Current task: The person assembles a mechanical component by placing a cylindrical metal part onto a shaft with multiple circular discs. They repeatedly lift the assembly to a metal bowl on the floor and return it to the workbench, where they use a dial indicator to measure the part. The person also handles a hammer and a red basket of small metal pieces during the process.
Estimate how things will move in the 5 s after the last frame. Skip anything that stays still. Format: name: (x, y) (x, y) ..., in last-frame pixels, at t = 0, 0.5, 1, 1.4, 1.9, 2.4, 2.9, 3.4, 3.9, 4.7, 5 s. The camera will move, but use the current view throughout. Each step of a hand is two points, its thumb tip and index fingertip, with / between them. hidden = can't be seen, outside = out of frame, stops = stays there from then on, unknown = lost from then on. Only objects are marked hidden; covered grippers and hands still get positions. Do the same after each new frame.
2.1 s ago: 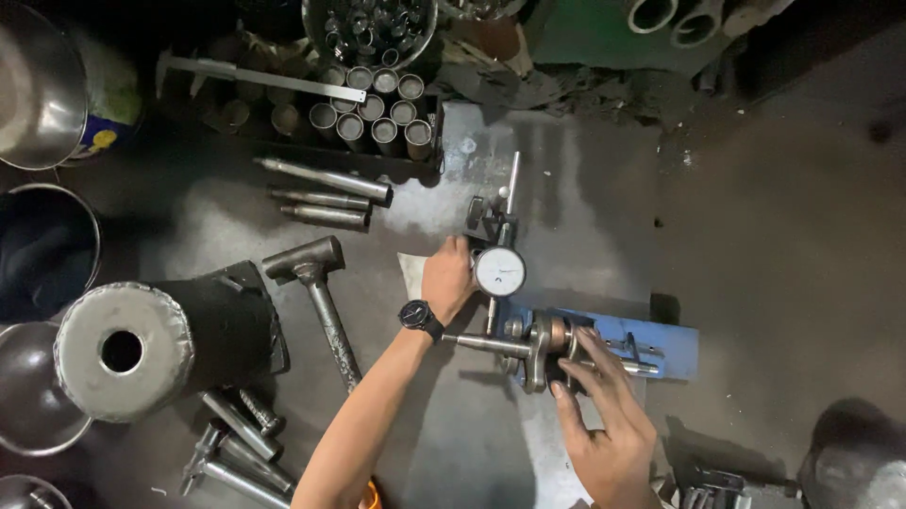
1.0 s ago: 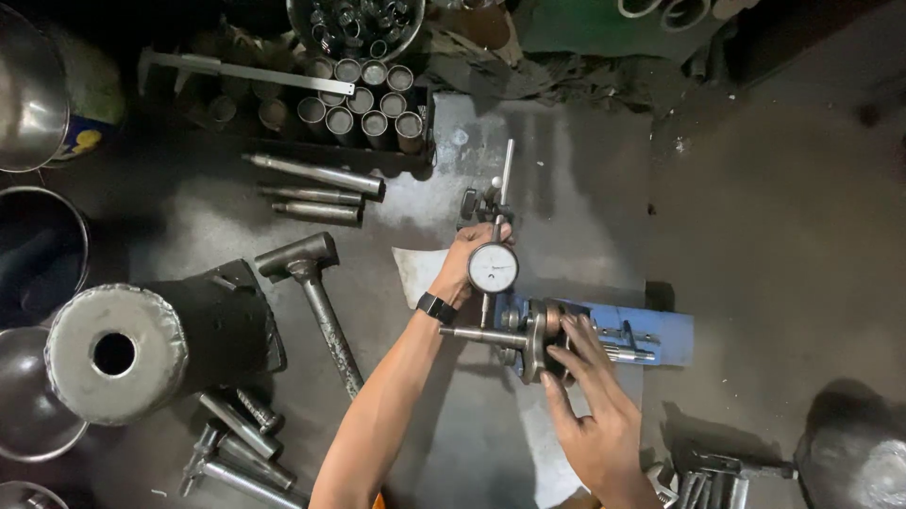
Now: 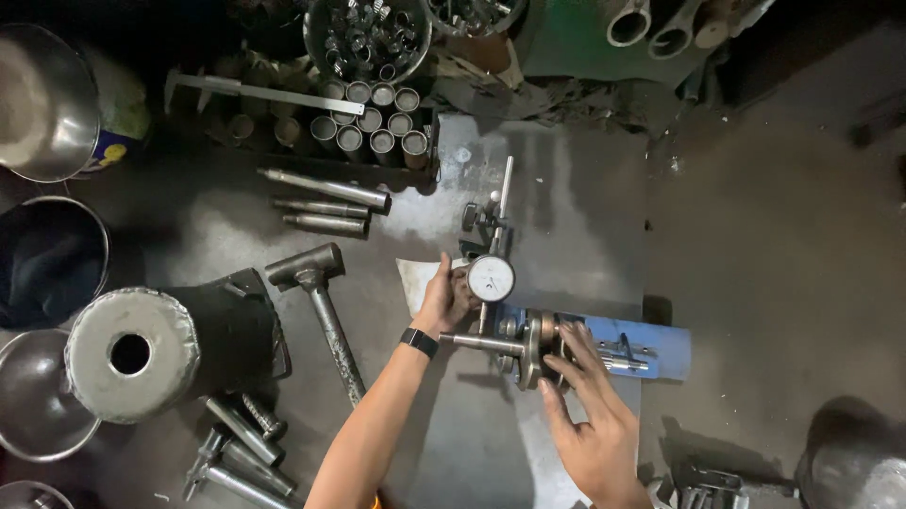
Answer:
left hand: (447, 253)/(480, 265) (468, 254)/(480, 252) (471, 256)/(462, 197) (466, 247)/(469, 198) (482, 248)/(470, 199) (475, 248)/(468, 202) (476, 247)/(467, 203) (478, 249)/(469, 202) (470, 250)/(470, 201) (482, 269)/(452, 213) (485, 366)/(483, 366)
right hand: (543, 387)/(552, 360) (541, 383)/(550, 357) (538, 375)/(544, 351) (615, 362)/(624, 338) (615, 350)/(610, 363) (614, 367)/(610, 365) (623, 354)/(613, 370) (606, 379)/(605, 354) (613, 366)/(610, 364) (615, 359)/(611, 370) (609, 355)/(605, 374)

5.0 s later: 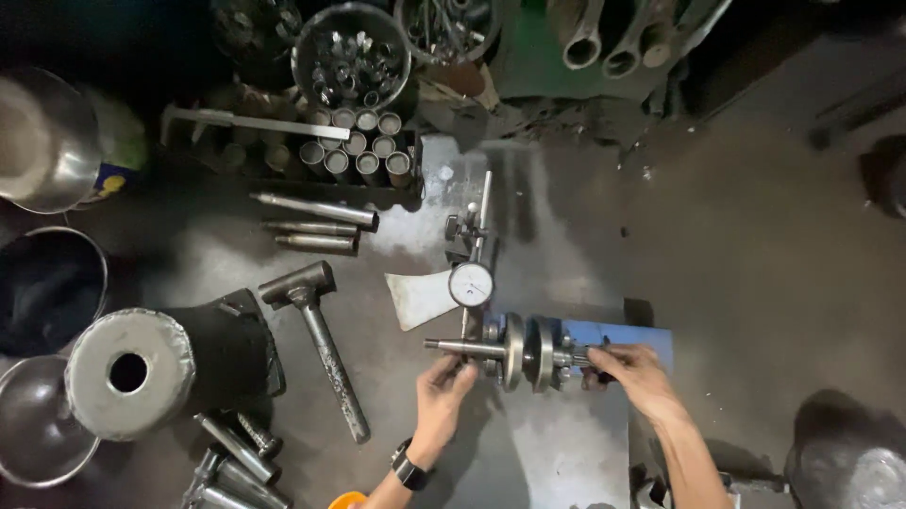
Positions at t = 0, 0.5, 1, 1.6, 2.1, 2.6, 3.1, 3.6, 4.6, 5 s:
steel crankshaft with connecting rod: (528, 353) (551, 439) (774, 502) (855, 486) outside (837, 488) (569, 370) (549, 360) (537, 351) (540, 352)
left hand: (472, 369)/(470, 369) (535, 381)/(577, 404) outside/(903, 484) (876, 507)/(848, 468) outside outside/(783, 482) (495, 373)/(498, 359) (490, 366)/(493, 367) (509, 377)/(499, 351) (509, 378)/(498, 345)
right hand: (590, 353)/(589, 372) (569, 469)/(536, 459) (829, 495)/(769, 436) (854, 491)/(842, 485) outside outside/(880, 470) (641, 411)/(637, 374) (606, 378)/(609, 356) (598, 350)/(593, 362) (596, 363)/(595, 358)

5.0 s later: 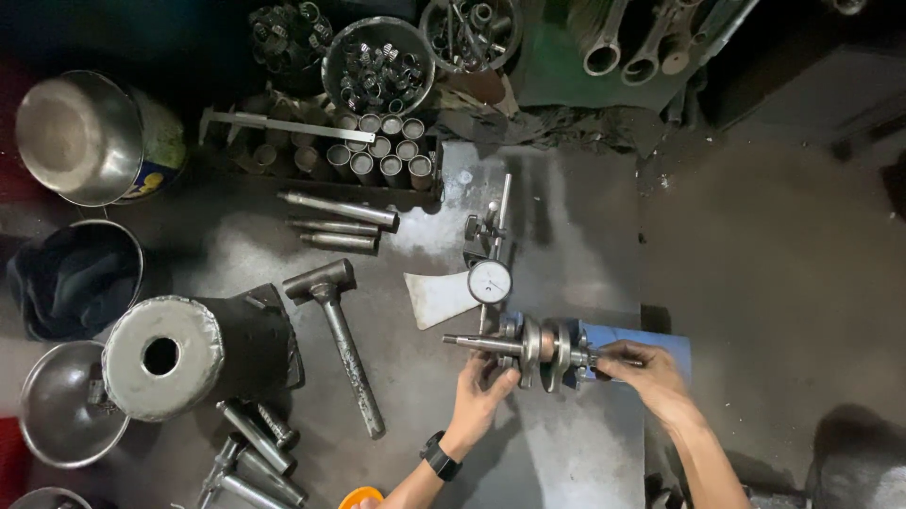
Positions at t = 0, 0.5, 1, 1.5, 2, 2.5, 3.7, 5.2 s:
steel crankshaft with connecting rod: (545, 352) (545, 350) (570, 398) (603, 448) (879, 472) outside (562, 365) (551, 351)
left hand: (513, 375)/(504, 344) (513, 372)/(503, 345) (498, 377)/(511, 368) (564, 365)/(592, 384) outside/(845, 478) outside (502, 364)/(506, 369) (520, 372)/(515, 347)
right hand: (601, 365)/(601, 361) (608, 351)/(601, 352) (652, 412)/(657, 424) (692, 432)/(607, 374) (900, 484)/(882, 486) outside (622, 386)/(627, 359) (609, 362)/(605, 362)

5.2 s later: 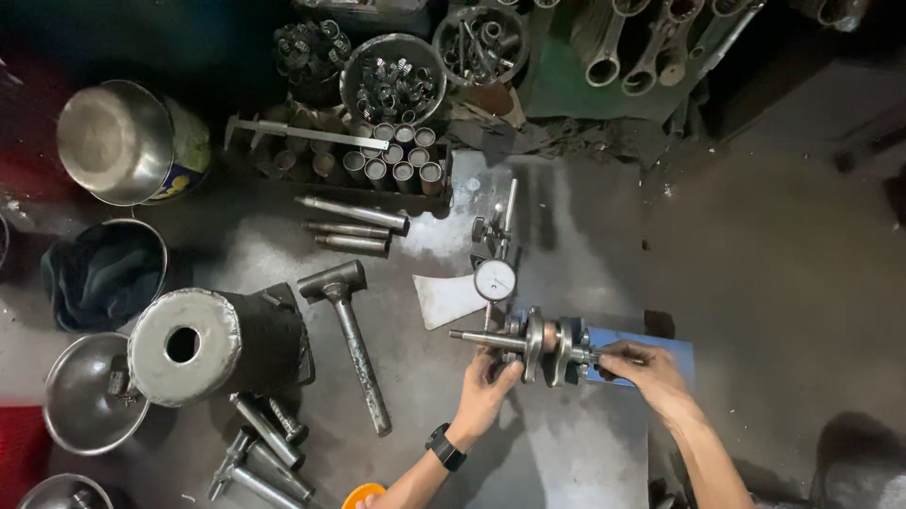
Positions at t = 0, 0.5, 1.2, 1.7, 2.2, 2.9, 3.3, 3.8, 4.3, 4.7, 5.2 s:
steel crankshaft with connecting rod: (548, 348) (549, 350) (549, 348) (549, 348) (548, 351) (547, 354) (548, 351) (609, 446) (752, 448) outside outside
left hand: (517, 366)/(513, 343) (517, 368)/(512, 346) (518, 367)/(512, 345) (518, 367)/(512, 345) (516, 368)/(509, 345) (516, 368)/(514, 347) (501, 356)/(501, 352) (535, 349)/(574, 365) (853, 392)/(842, 416) outside outside
right hand: (605, 360)/(601, 360) (615, 343)/(604, 368) (600, 377)/(602, 345) (619, 346)/(626, 352) (605, 368)/(604, 358) (607, 359)/(606, 362) (610, 361)/(610, 373) outside/(616, 449) (745, 454)/(716, 415) outside outside

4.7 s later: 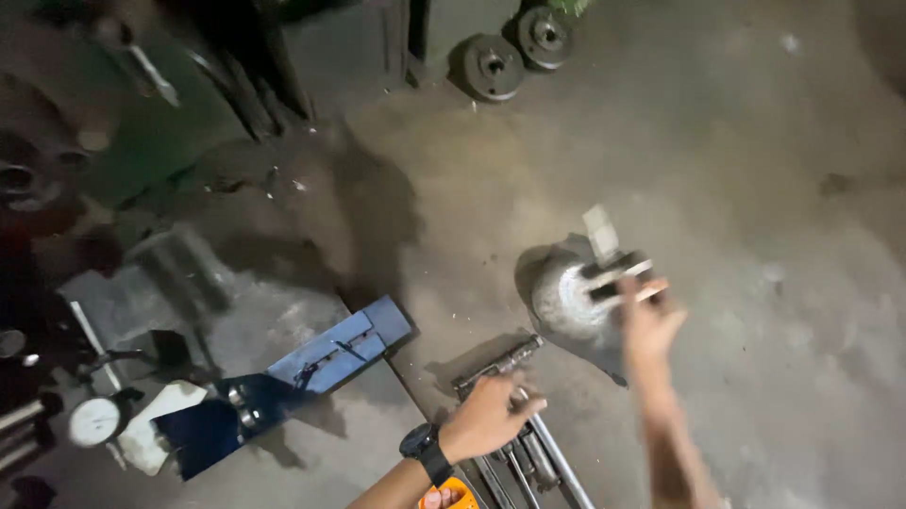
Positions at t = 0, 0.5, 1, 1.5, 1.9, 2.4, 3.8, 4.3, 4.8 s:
steel crankshaft with connecting rod: (619, 279) (617, 267) (328, 419) (218, 435) (217, 434) (244, 418) (258, 409) stops
left hand: (537, 396)/(529, 389) (537, 419)/(531, 403) (219, 460)/(230, 417) (184, 475)/(193, 468) (181, 471)/(193, 464) (216, 462)/(217, 441) (209, 464)/(228, 438) (208, 464)/(219, 437) (200, 467)/(210, 434)
right hand: (628, 281)/(637, 295) (597, 269)/(628, 258) (379, 440)/(352, 332) (253, 420)/(243, 401) (254, 412)/(246, 395) (294, 372)/(305, 364) (311, 358)/(330, 374) (304, 388)/(308, 374) (307, 363)/(326, 362)

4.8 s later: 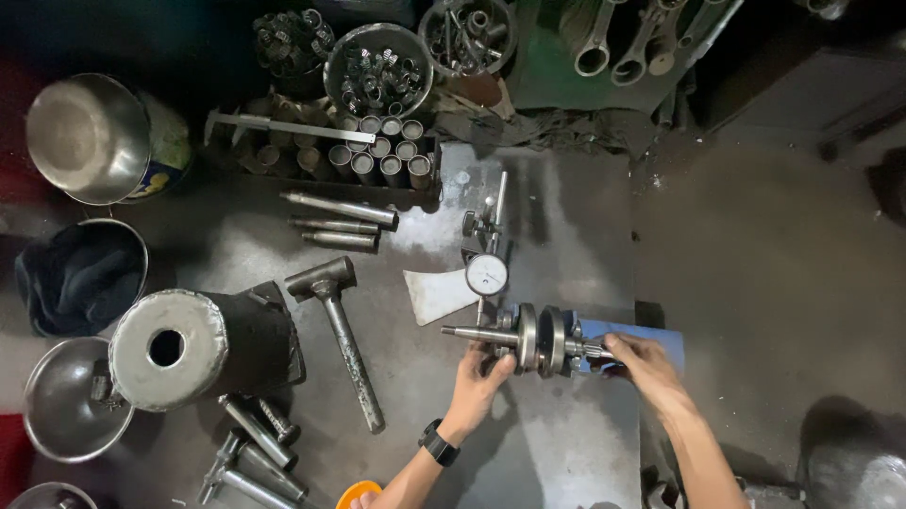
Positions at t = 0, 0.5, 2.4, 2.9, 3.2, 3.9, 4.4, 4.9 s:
steel crankshaft with connecting rod: (539, 341) (539, 343) (482, 420) (127, 489) (127, 477) (141, 458) (144, 457) (148, 435)
short dark steel rod: (270, 469) (270, 469) (270, 469) (270, 469) (264, 457) (274, 462) (278, 465) (240, 479)
left hand: (510, 360)/(503, 333) (509, 360)/(501, 332) (412, 419)/(455, 442) outside outside/(115, 503) (105, 489)/(133, 476) (105, 486)/(135, 470) (110, 460)/(147, 446)
right hand: (607, 339)/(599, 345) (599, 345)/(603, 368) (493, 484)/(462, 376) (302, 470)/(300, 463) (261, 501)/(263, 493) outside/(271, 504) (296, 489)/(313, 480) (253, 478)/(272, 461)

